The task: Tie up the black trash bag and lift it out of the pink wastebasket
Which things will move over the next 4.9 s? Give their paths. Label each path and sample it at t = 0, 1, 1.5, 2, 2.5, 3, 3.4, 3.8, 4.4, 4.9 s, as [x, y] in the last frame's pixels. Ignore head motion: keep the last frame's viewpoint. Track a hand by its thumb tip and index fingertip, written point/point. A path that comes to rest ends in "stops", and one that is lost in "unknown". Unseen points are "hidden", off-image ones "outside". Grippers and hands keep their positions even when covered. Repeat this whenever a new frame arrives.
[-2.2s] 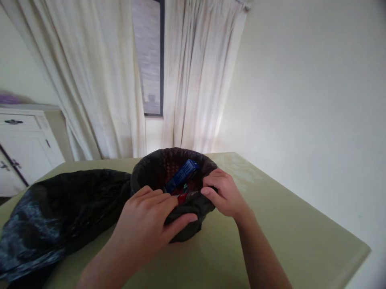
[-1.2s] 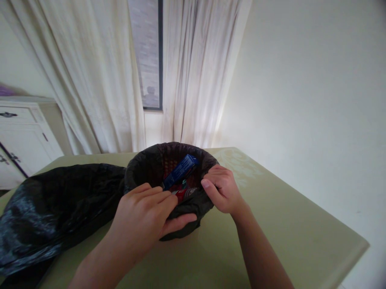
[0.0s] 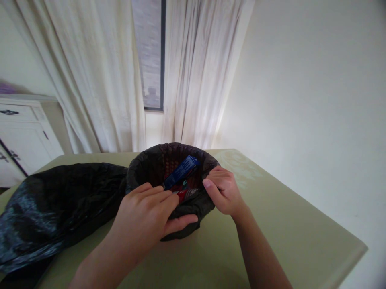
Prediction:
filled black trash bag: [174, 189] [172, 194] [176, 193] [178, 192] [176, 191] [174, 191] [175, 192] [175, 194] [178, 193] [184, 188]
pink plastic wastebasket: [174, 209] [170, 215] [165, 242] stops
left hand: [197, 214]/[170, 214] [167, 193]/[169, 191] unknown
right hand: [203, 179]/[217, 194] [211, 179]/[212, 192] [230, 184]/[223, 186] [209, 199]/[207, 198] [230, 196]/[226, 186] [215, 204]/[219, 187] [219, 203]/[218, 195] [213, 206]/[215, 193] [200, 220]/[214, 202] [211, 212]/[211, 210]

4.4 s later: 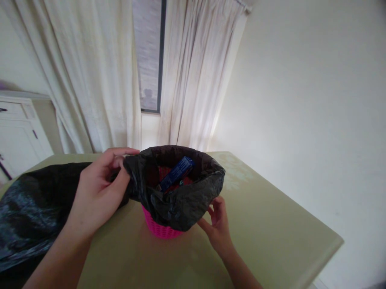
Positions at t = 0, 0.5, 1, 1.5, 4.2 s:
filled black trash bag: [176, 189] [181, 184] [180, 182] [165, 178] [174, 182]
left hand: [135, 161]/[137, 153] [163, 185]/[157, 152] [175, 189]/[176, 181] [172, 196]/[170, 202] [153, 191]/[143, 157]
right hand: [196, 216]/[209, 199] [206, 208]/[205, 207] [229, 191]/[222, 188] [182, 142]/[178, 142] [226, 178]/[219, 173]

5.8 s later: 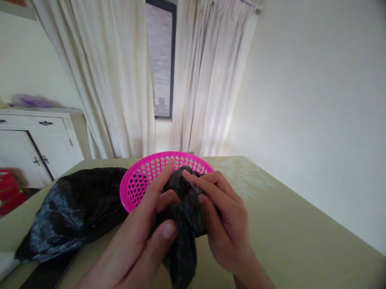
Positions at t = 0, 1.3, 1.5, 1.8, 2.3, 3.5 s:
filled black trash bag: [184, 213] [181, 218] [180, 213] [179, 209] [182, 208] [167, 194]
left hand: [175, 228]/[172, 173] [176, 226]/[189, 193] [164, 208]/[163, 207] [170, 210]/[152, 227] [169, 209]/[159, 227] [101, 160]/[111, 179]
right hand: [195, 199]/[183, 177] [177, 217]/[176, 218] [175, 270]/[167, 204] [188, 205]/[176, 203] [189, 192]/[182, 211] [222, 213]/[217, 216]

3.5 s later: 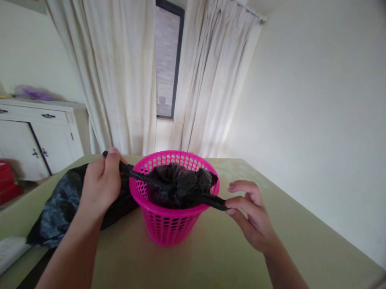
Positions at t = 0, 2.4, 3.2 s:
filled black trash bag: [178, 186] [274, 209] [291, 231]
empty black trash bag: [68, 205] hidden [183, 202]
right hand: [225, 206]/[221, 208] [278, 163]/[280, 157] [225, 164]/[219, 164]

